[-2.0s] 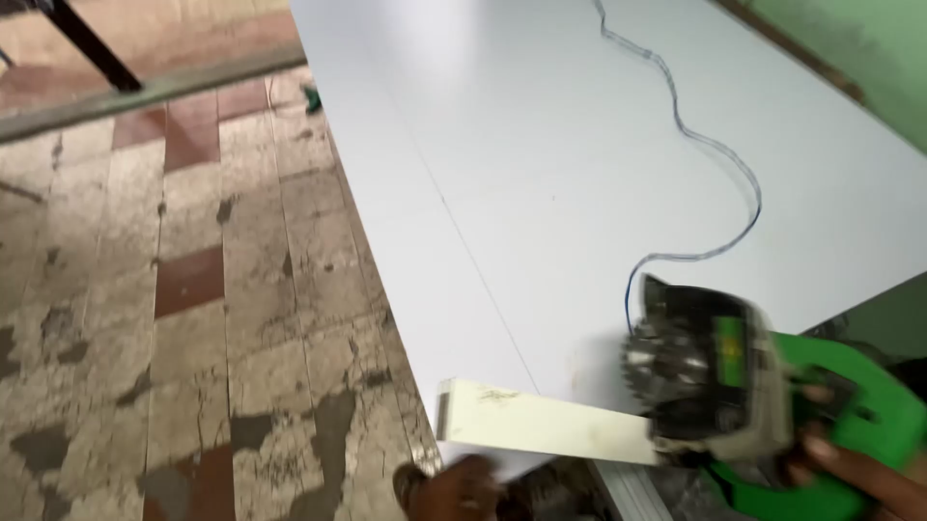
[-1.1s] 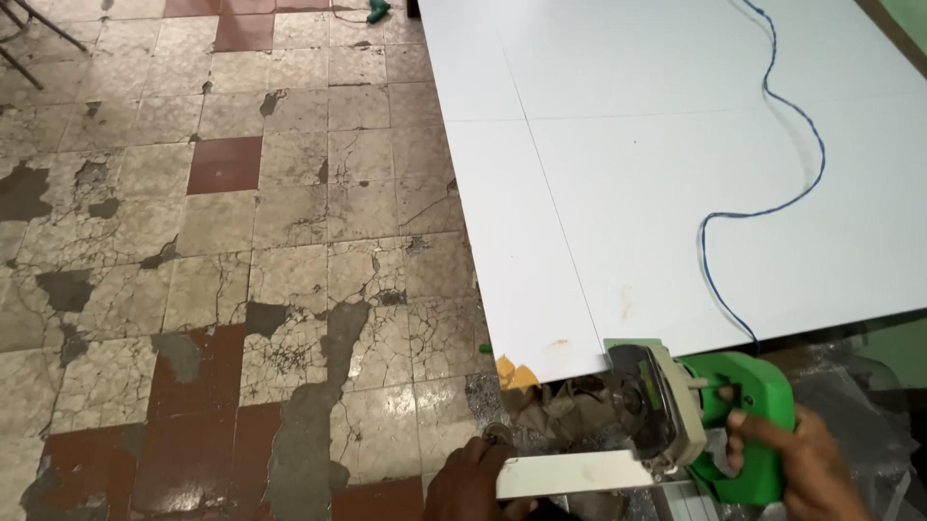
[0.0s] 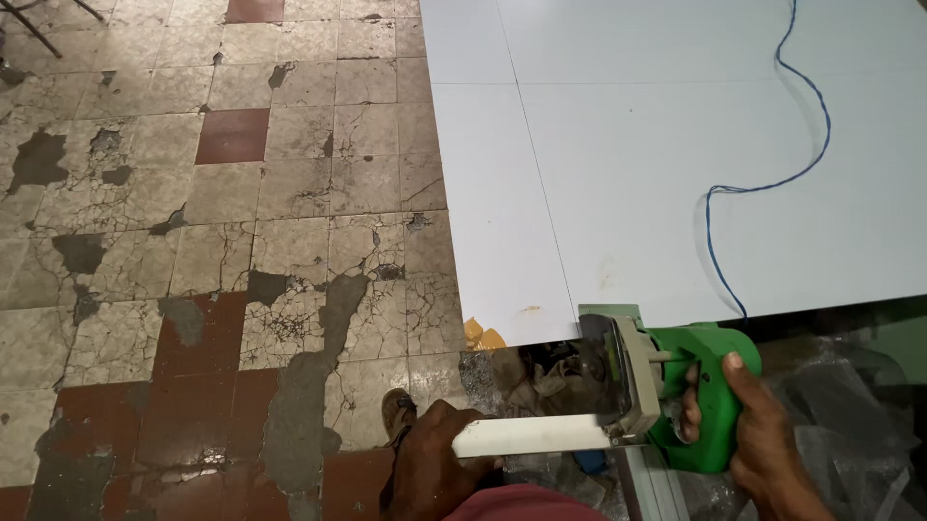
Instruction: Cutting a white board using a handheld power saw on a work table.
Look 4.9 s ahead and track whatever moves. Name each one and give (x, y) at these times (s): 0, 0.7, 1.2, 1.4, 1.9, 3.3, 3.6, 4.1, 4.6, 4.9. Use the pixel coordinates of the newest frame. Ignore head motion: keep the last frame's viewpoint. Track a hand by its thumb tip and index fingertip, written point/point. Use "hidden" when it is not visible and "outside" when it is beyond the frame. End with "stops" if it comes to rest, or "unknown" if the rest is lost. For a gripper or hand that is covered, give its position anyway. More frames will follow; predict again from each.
green handheld power saw with white guide bar: (653, 389) (655, 384) (656, 381) (657, 380) (655, 377) (646, 354) (645, 348) (642, 342) (640, 335) (639, 331)
left hand: (498, 465)/(484, 417) (498, 457)/(481, 410) (500, 457)/(483, 410) (502, 456)/(482, 408) (505, 453)/(480, 405) (503, 432)/(462, 354) (502, 427)/(462, 356) (500, 422)/(461, 357) (500, 416)/(466, 357) (500, 415)/(473, 361)
right hand: (732, 353)/(690, 378) (730, 349)/(686, 371) (731, 346)/(689, 369) (731, 344)/(689, 367) (727, 338)/(692, 364) (717, 313)/(681, 341) (714, 305)/(682, 336) (708, 298)/(678, 329) (704, 289)/(674, 319) (700, 284)/(675, 317)

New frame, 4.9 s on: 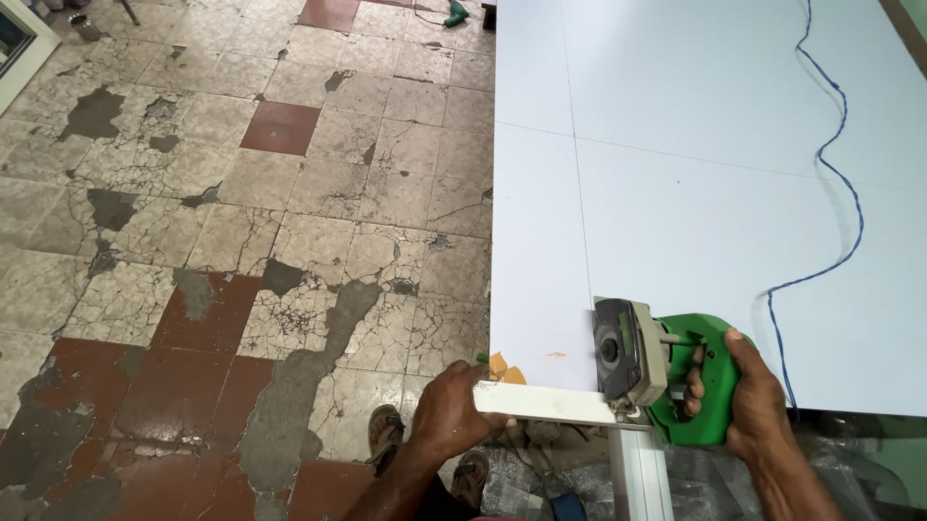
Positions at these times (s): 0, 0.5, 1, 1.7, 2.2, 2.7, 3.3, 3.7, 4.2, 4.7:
green handheld power saw with white guide bar: (662, 368) (665, 365) (664, 361) (659, 353) (659, 351) (659, 348) (658, 344) (658, 338) (656, 333) (656, 328)
left hand: (511, 428)/(491, 371) (514, 427)/(485, 365) (514, 424)/(490, 380) (512, 413)/(487, 368) (509, 409)/(485, 366) (509, 406)/(485, 355) (514, 392)/(460, 325) (509, 384)/(466, 335) (508, 377)/(471, 334) (507, 370)/(474, 329)
right hand: (729, 332)/(699, 360) (731, 325)/(699, 353) (728, 318)/(698, 349) (723, 317)/(696, 345) (723, 314)/(695, 341) (720, 310)/(694, 339) (723, 305)/(694, 332) (724, 299)/(695, 328) (719, 292)/(691, 322) (718, 288)/(691, 316)

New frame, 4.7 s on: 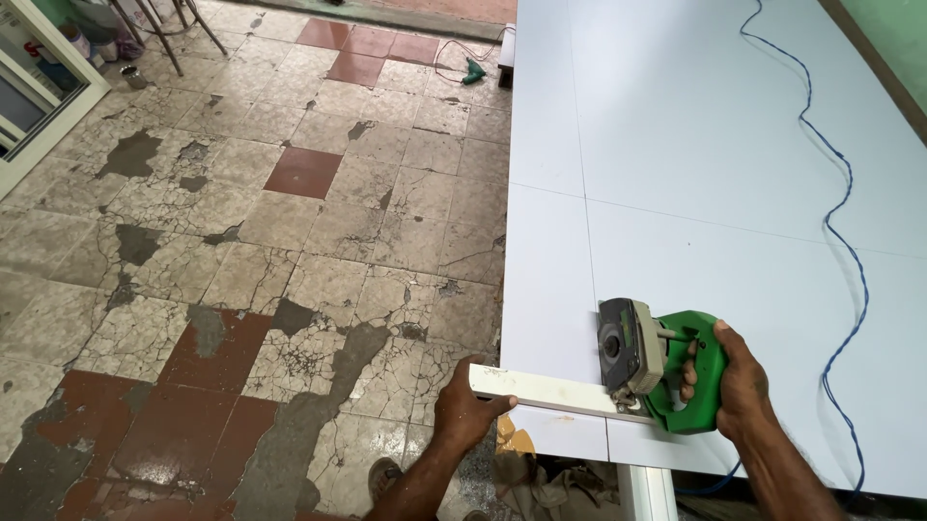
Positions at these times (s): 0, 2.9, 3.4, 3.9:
green handheld power saw with white guide bar: (660, 362) (661, 317) (641, 315) (641, 315)
right hand: (720, 323)/(694, 351) (712, 274)/(690, 304) (674, 295)/(657, 294) (683, 273)/(665, 304)

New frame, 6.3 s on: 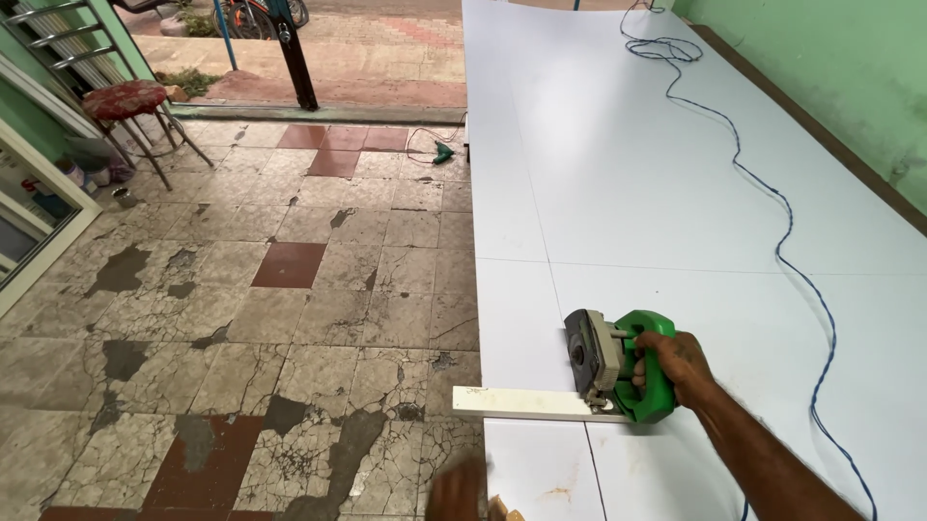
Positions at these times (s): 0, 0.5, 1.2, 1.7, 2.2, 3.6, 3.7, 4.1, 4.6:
left hand: outside/(470, 479) (502, 404)/(482, 383) (504, 425)/(484, 386) (501, 422)/(480, 390) stops
right hand: (640, 341)/(638, 354) (643, 335)/(641, 349) (658, 318)/(644, 343) (652, 317)/(644, 342) stops

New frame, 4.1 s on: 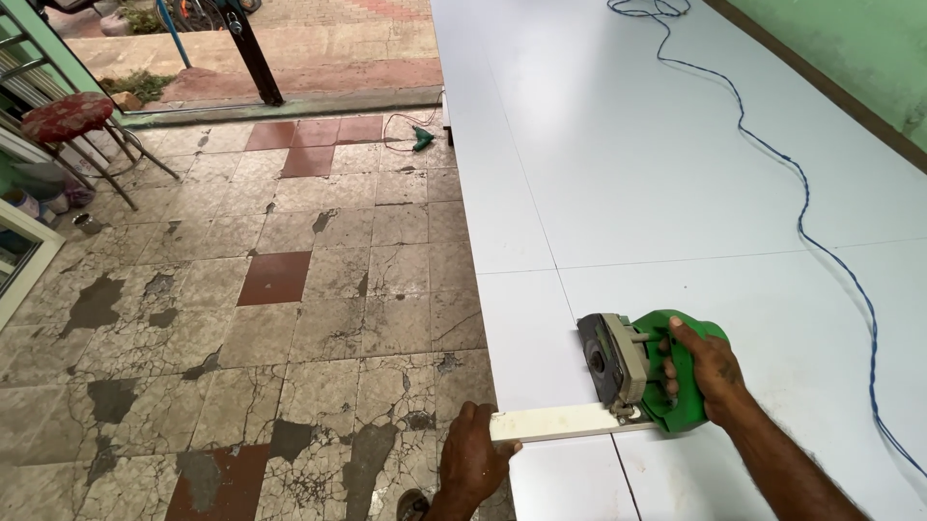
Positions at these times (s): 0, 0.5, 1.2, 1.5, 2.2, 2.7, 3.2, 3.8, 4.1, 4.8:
left hand: (520, 448)/(494, 414) (518, 445)/(494, 414) (517, 444)/(493, 410) (517, 441)/(494, 408) (518, 437)/(493, 406) (518, 435)/(493, 402) stops

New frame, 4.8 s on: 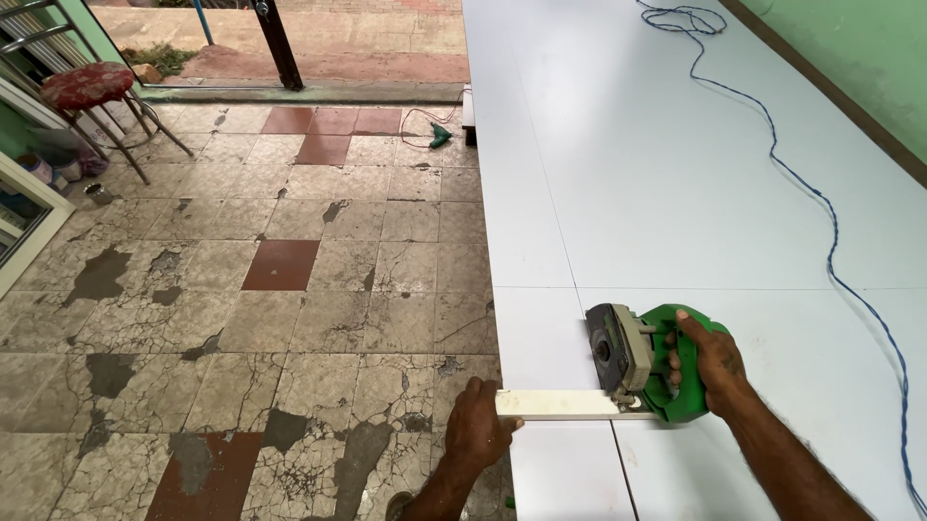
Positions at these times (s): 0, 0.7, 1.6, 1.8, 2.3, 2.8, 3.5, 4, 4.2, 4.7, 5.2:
green handheld power saw with white guide bar: (650, 360) (649, 357) (649, 354) (649, 353) (650, 351) (649, 351) (648, 350) (644, 353) (642, 351) (634, 345) (628, 333)
left hand: (521, 427)/(497, 393) (522, 424)/(497, 391) (523, 421)/(499, 392) (523, 421)/(500, 390) (523, 417)/(498, 387) (523, 416)/(498, 385) (523, 415)/(498, 383) (520, 425)/(497, 390) (516, 426)/(493, 394) (507, 427)/(497, 400) (496, 411)/(495, 390)
right hand: (678, 314)/(672, 344) (678, 311)/(672, 340) (677, 309)/(671, 337) (677, 306)/(673, 336) (679, 306)/(673, 334) (677, 305)/(673, 334) (678, 304)/(672, 333) (676, 305)/(671, 334) (679, 309)/(672, 338) (672, 310)/(663, 342) (661, 306)/(654, 337)

